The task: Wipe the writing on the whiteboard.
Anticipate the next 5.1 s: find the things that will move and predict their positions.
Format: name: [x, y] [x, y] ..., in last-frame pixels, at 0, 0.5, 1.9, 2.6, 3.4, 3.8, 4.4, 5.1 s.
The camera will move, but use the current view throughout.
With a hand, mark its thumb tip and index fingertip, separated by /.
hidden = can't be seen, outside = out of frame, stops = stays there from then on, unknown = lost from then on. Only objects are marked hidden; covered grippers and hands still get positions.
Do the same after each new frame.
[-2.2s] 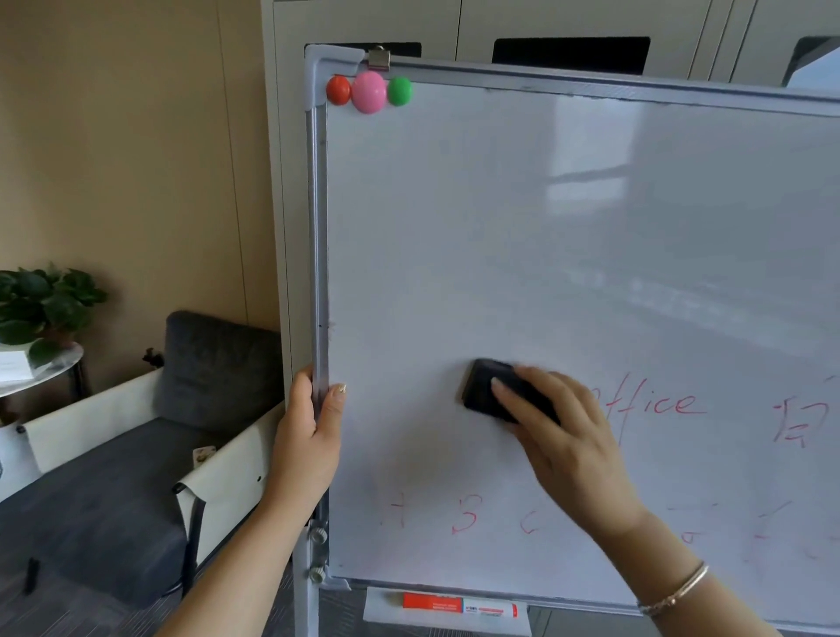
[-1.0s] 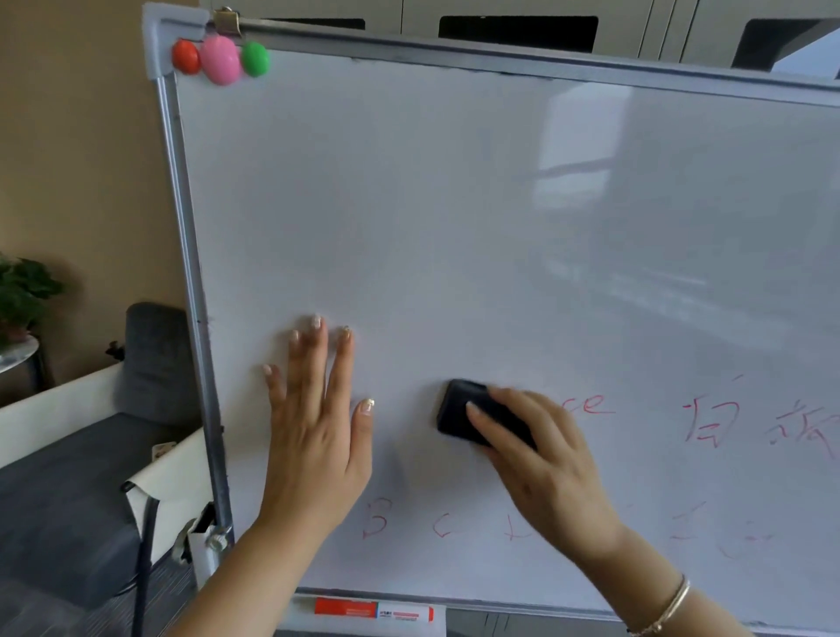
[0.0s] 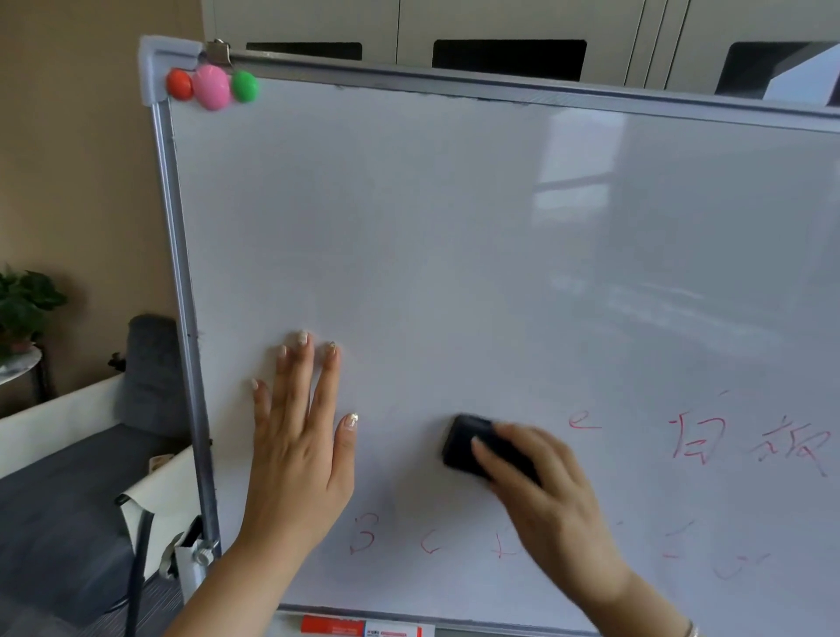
black whiteboard eraser: [491, 450] [582, 398] [780, 362] [759, 412] [737, 431] [678, 448] outside [776, 482]
left hand: [346, 413]/[327, 351] [348, 411]/[330, 348] [594, 432]/[592, 367] [614, 439]/[615, 376] [613, 438]/[619, 374] [608, 439]/[617, 374] [634, 447]/[635, 379] [705, 451]/[715, 387]
right hand: [500, 470]/[484, 435] [579, 415]/[579, 378] [765, 386]/[795, 342] [753, 430]/[767, 395] [739, 447]/[744, 413] [692, 462]/[679, 429] outside [777, 494]/[776, 463]

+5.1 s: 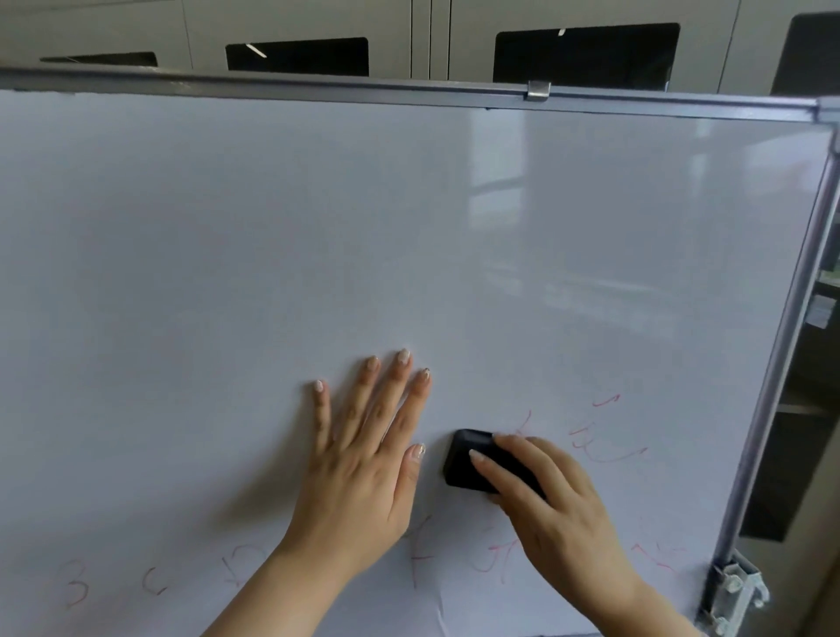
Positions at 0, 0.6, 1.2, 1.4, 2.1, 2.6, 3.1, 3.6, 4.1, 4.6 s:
black whiteboard eraser: [493, 466] [525, 445] [642, 345] [614, 389] [696, 401] [610, 457] [517, 441] [250, 465] [45, 495] outside
left hand: [410, 444]/[413, 375] [431, 447]/[436, 375] [436, 448]/[439, 377] [460, 456]/[471, 383] [467, 457]/[477, 388] [469, 461]/[477, 390] [412, 455]/[414, 379] [117, 490]/[95, 417] outside outside
right hand: [505, 478]/[484, 446] [533, 462]/[524, 427] [627, 369]/[656, 323] [601, 411]/[630, 364] [667, 421]/[724, 383] [593, 481]/[638, 432] [507, 468]/[530, 418] [257, 488]/[243, 442] [66, 514]/[28, 476] outside

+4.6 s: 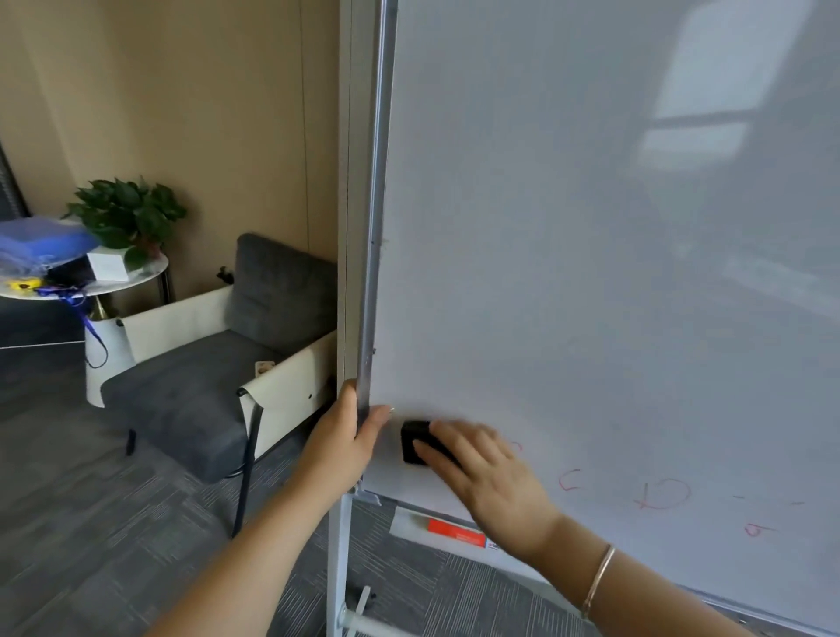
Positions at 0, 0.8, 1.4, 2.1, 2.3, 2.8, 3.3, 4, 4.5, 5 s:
black whiteboard eraser: [437, 445] [451, 461] [531, 411] [624, 406] [614, 443] [632, 414] [609, 534] [684, 554] [779, 483] [835, 468]
left hand: [386, 404]/[373, 397] [385, 404]/[372, 395] [389, 407]/[377, 392] [449, 427]/[430, 361] [500, 445]/[493, 380] [506, 451]/[490, 388] [508, 455]/[498, 391] [594, 474]/[602, 407] [648, 474]/[656, 410] [702, 481]/[717, 413]
right hand: [456, 458]/[425, 434] [474, 470]/[441, 448] [540, 430]/[528, 397] [627, 423]/[625, 390] [626, 463]/[616, 429] [639, 433]/[629, 400] [632, 542]/[588, 522] [706, 567]/[652, 543] [800, 495]/[771, 466] outside/[831, 453]

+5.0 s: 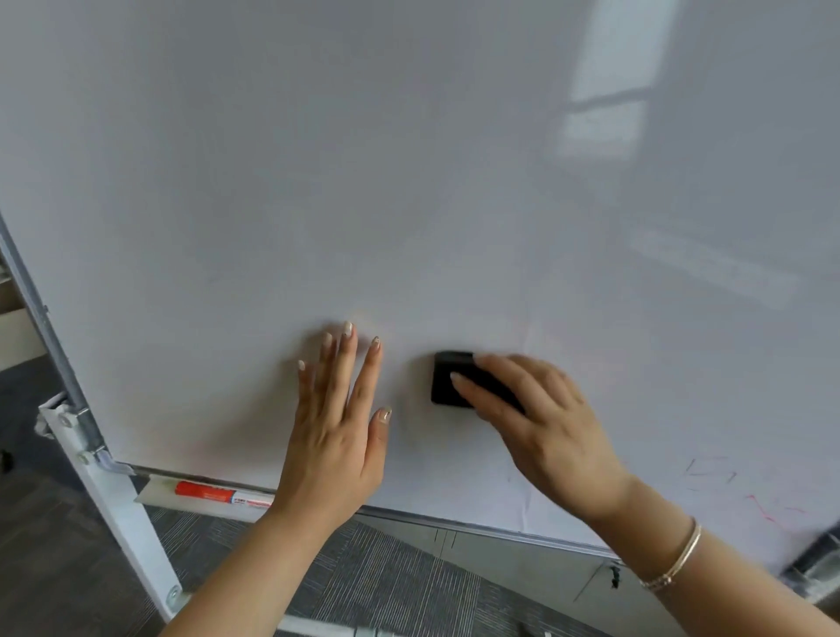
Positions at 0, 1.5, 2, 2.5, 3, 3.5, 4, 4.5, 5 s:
black whiteboard eraser: [480, 382] [562, 395] [555, 486] [604, 470] [670, 416] [662, 510] [787, 472] [746, 494] [788, 505]
left hand: [378, 408]/[370, 341] [434, 426]/[425, 361] [455, 428]/[463, 363] [477, 425]/[483, 361] [534, 437]/[559, 374] [627, 474]/[674, 417] [619, 479]/[662, 419] [642, 471]/[685, 416] [664, 479]/[715, 422]
right hand: [501, 398]/[466, 367] [581, 413]/[554, 382] [583, 494]/[535, 476] [615, 484]/[600, 451] [673, 436]/[688, 396] [667, 529]/[670, 490] [753, 486]/[826, 461] [710, 503]/[777, 480] [766, 492]/[800, 520]

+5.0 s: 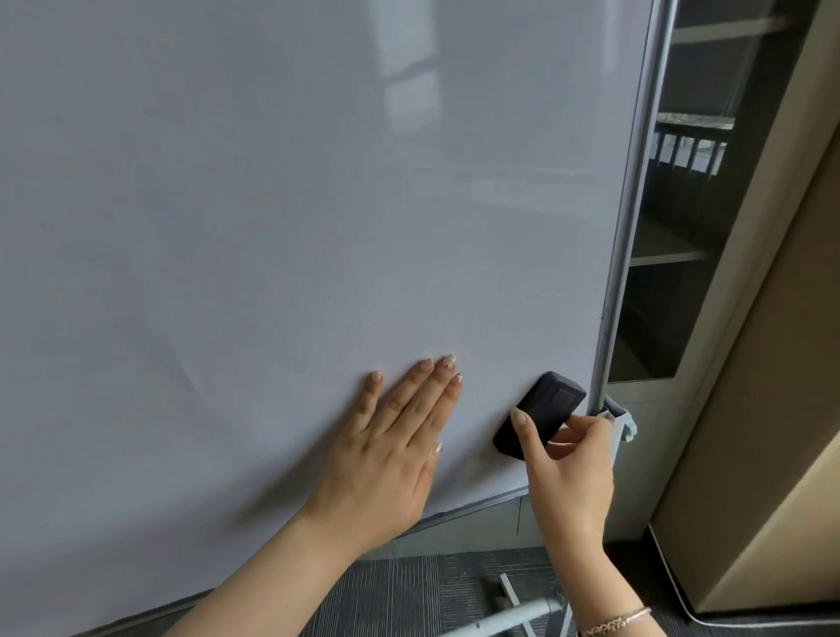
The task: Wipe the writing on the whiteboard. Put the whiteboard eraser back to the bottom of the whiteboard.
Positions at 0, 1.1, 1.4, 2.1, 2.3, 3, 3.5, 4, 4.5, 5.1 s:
black whiteboard eraser: [539, 415] [524, 463] [495, 421] [495, 438] [468, 399] [45, 509] outside outside outside outside
left hand: [426, 443]/[445, 372] [424, 442]/[443, 374] [429, 443]/[444, 377] [432, 450]/[442, 381] [439, 455]/[447, 377] [54, 522]/[31, 444] outside outside outside outside
right hand: [516, 413]/[555, 423] [523, 445]/[533, 475] [482, 413]/[512, 431] [482, 434]/[511, 434] [444, 425]/[484, 389] [114, 510]/[92, 443] outside outside outside outside

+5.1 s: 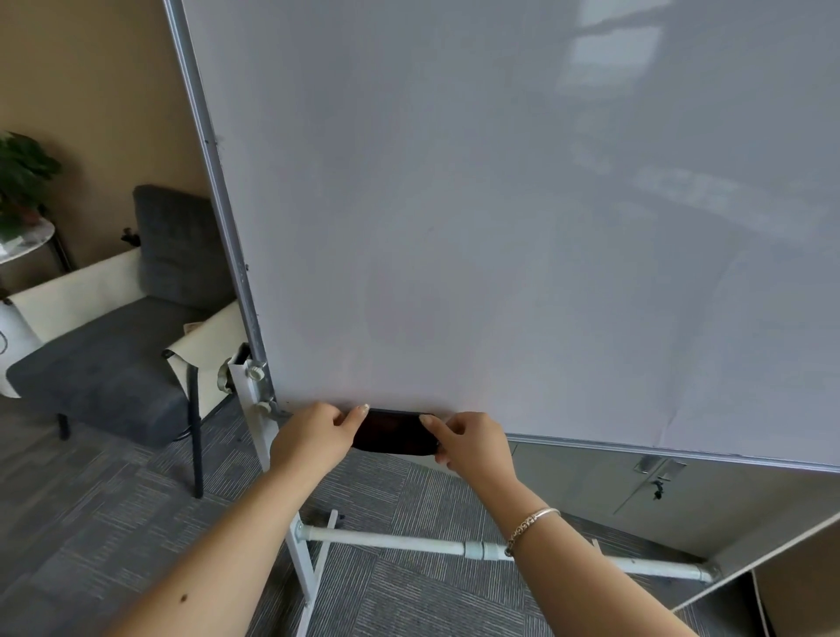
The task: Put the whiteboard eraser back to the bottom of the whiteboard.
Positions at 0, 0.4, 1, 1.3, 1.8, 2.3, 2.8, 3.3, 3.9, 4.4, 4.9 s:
whiteboard on a wheeled stand: [558, 179] [558, 179] [558, 179] [558, 179] [537, 199] [535, 211] [577, 229] [682, 285] outside outside hidden
left hand: [363, 402]/[335, 443] [353, 405]/[337, 444] [425, 416]/[464, 460] [493, 398]/[488, 449] [497, 406]/[486, 434] [497, 426]/[483, 430] [507, 491]/[491, 488] [549, 629]/[545, 602] outside outside outside
right hand: [425, 414]/[439, 446] [446, 407]/[442, 438] [604, 424]/[569, 451] [687, 419]/[642, 451] [732, 428]/[664, 453] [748, 455]/[674, 470] [823, 570]/[733, 558] outside outside unknown

